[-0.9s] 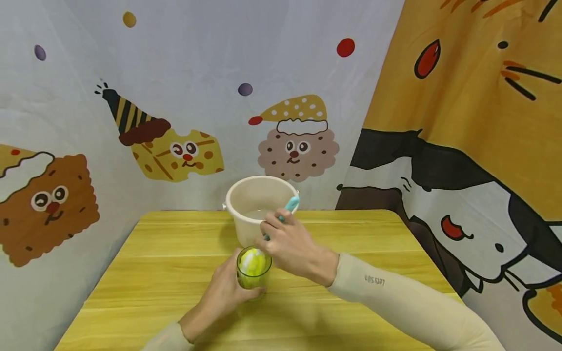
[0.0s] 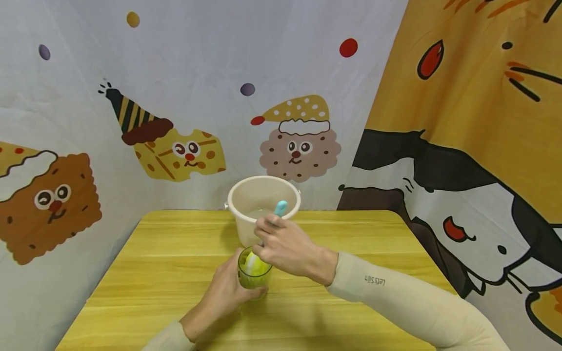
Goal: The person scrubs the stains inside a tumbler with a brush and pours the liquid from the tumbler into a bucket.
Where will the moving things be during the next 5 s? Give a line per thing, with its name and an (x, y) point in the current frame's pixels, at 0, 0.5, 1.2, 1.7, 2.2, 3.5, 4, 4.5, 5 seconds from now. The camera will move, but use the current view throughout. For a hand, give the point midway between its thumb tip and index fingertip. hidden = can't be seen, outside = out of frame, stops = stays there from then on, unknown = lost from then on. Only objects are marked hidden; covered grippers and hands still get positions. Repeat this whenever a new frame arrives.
yellow sponge brush with blue handle: (257, 260) (258, 262) (262, 262) (264, 265) (264, 265) (266, 260) (266, 260) (267, 259) (274, 251)
right hand: (263, 247) (264, 246) (272, 246) (277, 246) (273, 255) (281, 248) (280, 249) (282, 247) (292, 239)

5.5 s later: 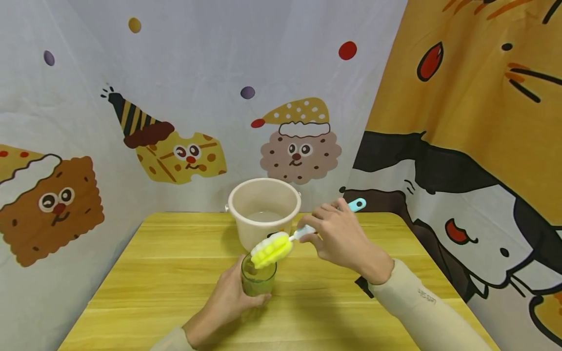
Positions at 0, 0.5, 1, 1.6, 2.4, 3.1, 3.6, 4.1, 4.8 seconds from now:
yellow sponge brush with blue handle: (280, 245) (284, 244) (287, 243) (298, 242) (311, 241) (320, 243) (325, 244) (329, 243) (332, 246)
right hand: (302, 235) (307, 239) (310, 242) (319, 246) (331, 248) (340, 250) (345, 251) (350, 251) (353, 254)

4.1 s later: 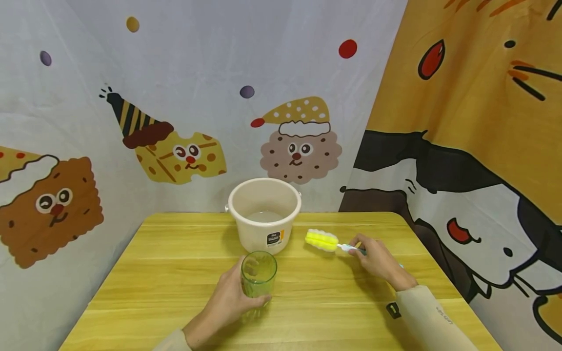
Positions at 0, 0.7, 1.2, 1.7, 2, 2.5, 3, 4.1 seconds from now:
right hand: (351, 251) (354, 254) (353, 258) (353, 260) (353, 261) (353, 259) (349, 247) (323, 226)

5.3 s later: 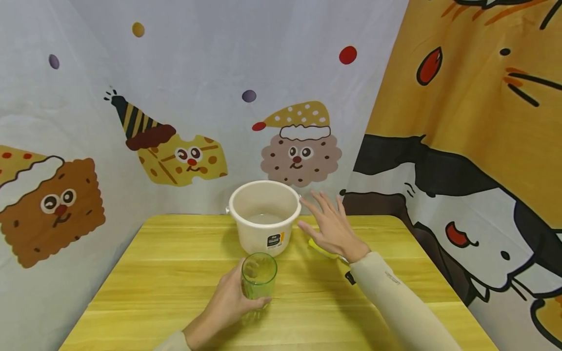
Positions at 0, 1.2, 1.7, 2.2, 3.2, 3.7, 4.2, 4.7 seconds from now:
left hand: (267, 281) (267, 281) (267, 281) (267, 281) (268, 281) (268, 281) (267, 280) (263, 269)
right hand: (301, 212) (287, 197) stops

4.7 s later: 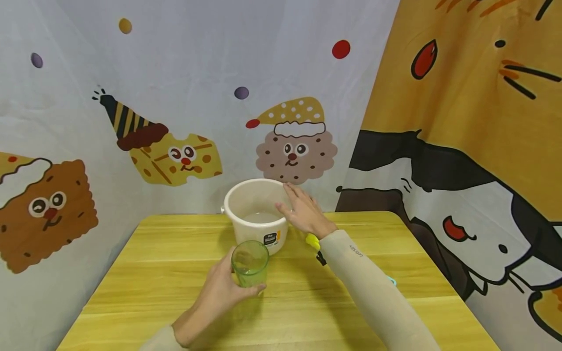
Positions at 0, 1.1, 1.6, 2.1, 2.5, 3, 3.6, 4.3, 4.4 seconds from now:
green translucent tumbler: (250, 265) (237, 239) (235, 229) (232, 221) (229, 211) (228, 200) (226, 194) (226, 189) (226, 189)
left hand: (259, 268) (244, 244) (239, 235) (235, 228) (231, 218) (227, 205) (227, 197) stops

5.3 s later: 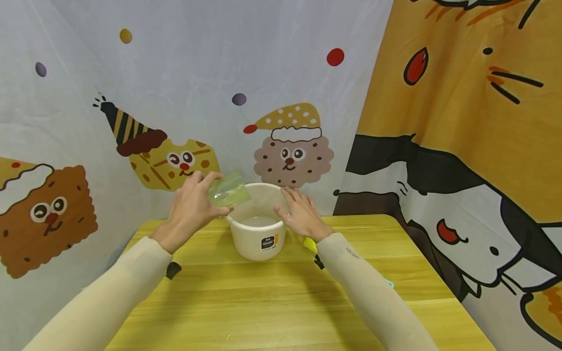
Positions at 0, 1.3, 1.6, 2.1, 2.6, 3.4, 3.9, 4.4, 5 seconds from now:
green translucent tumbler: (227, 191) (232, 192) (233, 193) (235, 194) stops

